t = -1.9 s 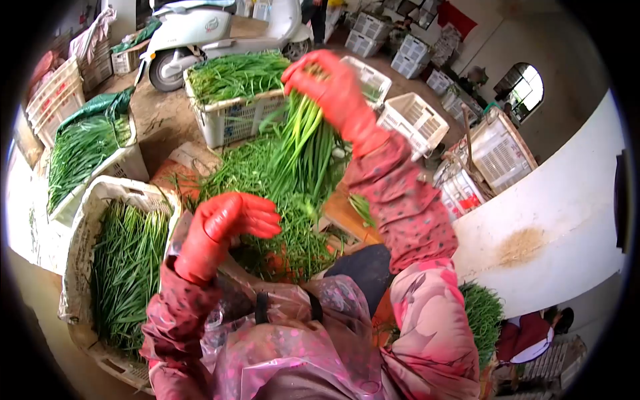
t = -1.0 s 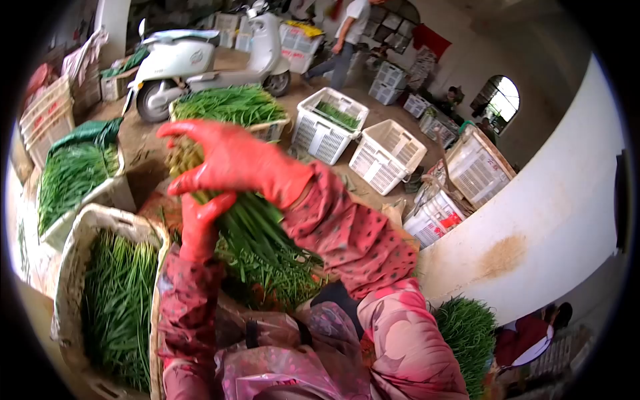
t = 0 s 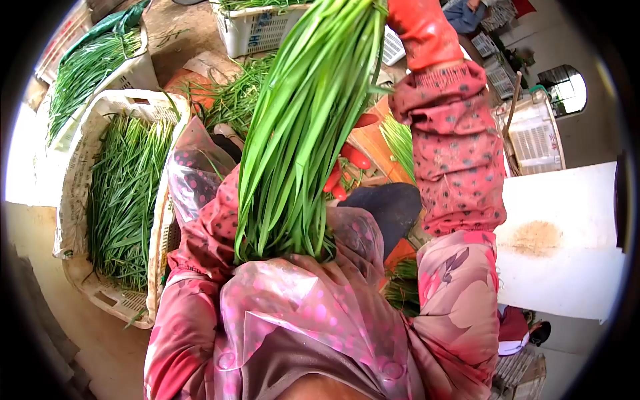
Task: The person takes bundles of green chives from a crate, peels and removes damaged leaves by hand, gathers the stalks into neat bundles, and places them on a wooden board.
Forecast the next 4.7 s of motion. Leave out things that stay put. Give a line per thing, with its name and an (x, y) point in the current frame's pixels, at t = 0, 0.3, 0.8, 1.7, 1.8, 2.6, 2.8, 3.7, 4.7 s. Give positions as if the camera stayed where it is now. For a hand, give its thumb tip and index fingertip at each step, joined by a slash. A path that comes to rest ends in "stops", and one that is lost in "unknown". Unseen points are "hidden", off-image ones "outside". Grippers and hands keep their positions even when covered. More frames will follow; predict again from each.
bunch of green chives: (305, 125) (276, 127) (259, 174) (205, 196) (202, 204) (211, 203) (215, 203) (216, 205) (210, 218)
left hand: (303, 106)/(347, 88) (244, 197)/(263, 154) (218, 288)/(215, 239) (193, 272)/(194, 252) (196, 269)/(196, 255) (205, 269)/(204, 250) (205, 270)/(205, 250) (204, 275)/(206, 253) (198, 285)/(199, 266)
right hand: outside (339, 0)/(331, 2) (301, 73)/(293, 73) (248, 137)/(240, 134) (259, 150)/(252, 149) (245, 146)/(249, 151) (283, 108)/(282, 110) (293, 94)/(294, 96) (223, 148)/(222, 152)

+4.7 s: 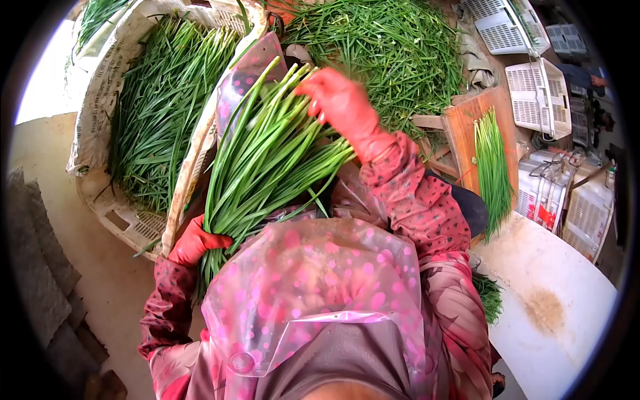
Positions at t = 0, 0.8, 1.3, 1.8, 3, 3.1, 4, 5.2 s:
bunch of green chives: (262, 165) (246, 142) (246, 142) (245, 140) (246, 139) (248, 139) (247, 140) (246, 146)
left hand: (229, 244)/(235, 220) (224, 214)/(227, 203) (223, 214)/(224, 202) (224, 216)/(220, 199) (218, 212)/(221, 200) (217, 213)/(221, 200) (214, 211)/(220, 194) (214, 214)/(216, 199)
right hand: (307, 87)/(303, 91) (376, 122)/(358, 138) (381, 125)/(381, 131) (445, 107)/(443, 101) (402, 99)/(401, 94) (377, 100)/(371, 84) (376, 115)/(364, 112) (401, 115)/(393, 118)

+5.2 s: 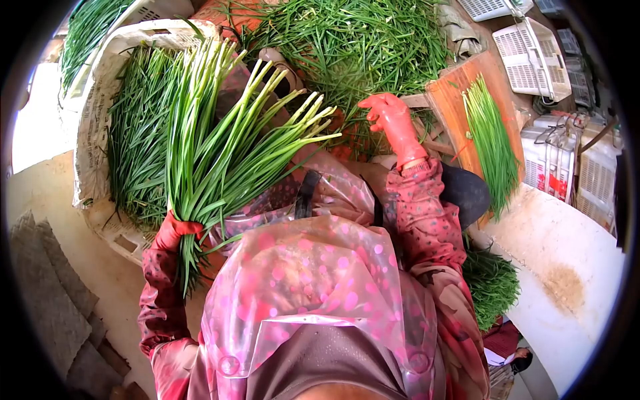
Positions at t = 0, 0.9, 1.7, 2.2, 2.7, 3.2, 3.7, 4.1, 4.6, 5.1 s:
bunch of green chives: (220, 160) (217, 140) (301, 174) (321, 181) (317, 184) (305, 190) (311, 173) (307, 166) (325, 178) (282, 148)
left hand: (199, 228)/(201, 214) (209, 182)/(206, 194) (242, 258)/(247, 226) (319, 162)/(337, 152) (309, 165)/(330, 176) (307, 174)/(320, 177) (281, 160)/(313, 164) (286, 166)/(309, 154) (309, 189)/(325, 169) (256, 152)/(283, 137)
right hand: (371, 99)/(364, 104) (291, 195)/(284, 199) (338, 101)/(310, 98) (359, 93)/(314, 90) (447, 139)/(430, 121) (328, 150)/(321, 144) (324, 102)/(323, 83) (411, 145)/(384, 128) (380, 109)/(374, 116) (424, 130)/(420, 121)

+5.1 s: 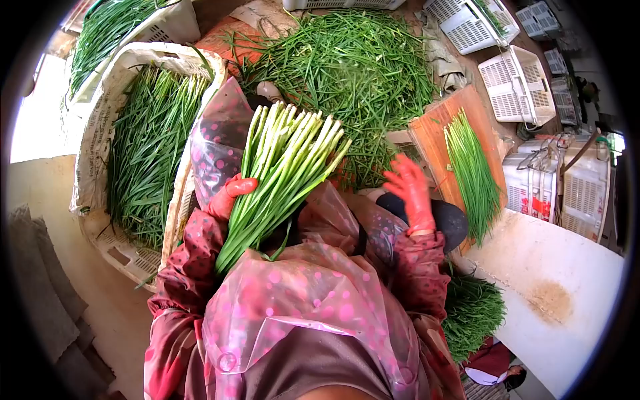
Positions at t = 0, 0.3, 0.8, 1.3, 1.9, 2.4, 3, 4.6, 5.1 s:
bunch of green chives: (277, 180) (283, 186) (288, 197) (289, 186) (294, 186) (298, 188) (290, 209) (381, 42) outside
left hand: (254, 182)/(278, 170) (269, 185)/(288, 175) (283, 191)/(299, 183) (279, 183)/(294, 178) (284, 182)/(299, 178) (295, 178)/(307, 180) (299, 178)/(315, 193) outside unknown
right hand: (404, 165)/(401, 157) (360, 151)/(319, 138) (314, 156)/(316, 145) (364, 173)/(351, 165) (354, 153)/(348, 142) (366, 129)/(342, 116) (309, 129)/(305, 121) (439, 116)/(442, 112) (415, 93)/(430, 93)

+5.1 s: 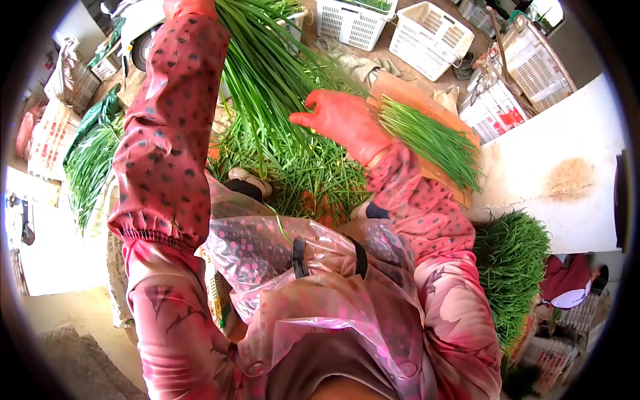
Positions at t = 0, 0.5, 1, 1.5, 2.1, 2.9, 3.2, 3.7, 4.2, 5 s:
bunch of green chives: (258, 60) (262, 43) (307, 39) (495, 91) (456, 125) (423, 129) (419, 126) (413, 128) stops
left hand: outside outside outside (483, 5)/(491, 14) (440, 99)/(445, 97) (366, 99)/(361, 103) (389, 81)/(384, 85) (363, 129)/(357, 124) (184, 259)/(178, 257) (198, 215)/(169, 210)
right hand: (297, 116)/(314, 107) (303, 94)/(314, 91) (277, 198)/(270, 175) (473, 90)/(512, 52) (464, 139)/(466, 120) (419, 139)/(426, 109) (415, 132)/(425, 107) (415, 122)/(421, 100) (299, 159)/(288, 143) (254, 197)/(249, 184)

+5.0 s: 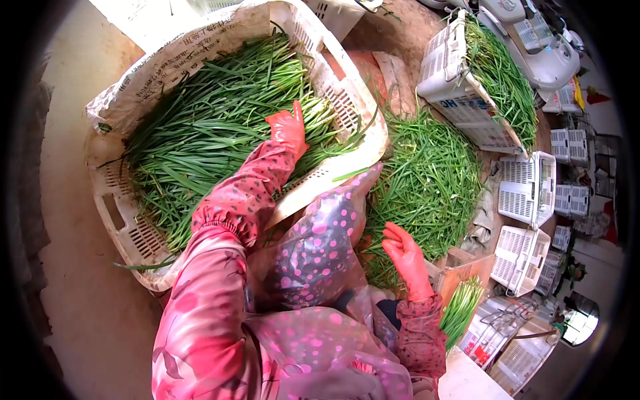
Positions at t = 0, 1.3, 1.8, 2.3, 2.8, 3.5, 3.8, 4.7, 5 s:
bunch of green chives: hidden (266, 156) (396, 113) (412, 257) (414, 144) (415, 137) (433, 169) (420, 229) (429, 216)
left hand: (306, 147)/(292, 103) (281, 172)/(269, 137) (253, 185)/(244, 152) (387, 255)/(414, 259) (401, 200)/(393, 165) (404, 195)/(400, 190) (429, 222)/(413, 211) (411, 236)/(416, 226) (395, 234)/(402, 219)
right hand: (384, 245)/(390, 226) (301, 119)/(303, 115) (504, 106)/(506, 100) (355, 340)/(362, 326) (339, 259)/(340, 252) (466, 190)/(471, 186) (452, 223)/(430, 199) (418, 248)/(426, 234) (432, 226)/(429, 223)

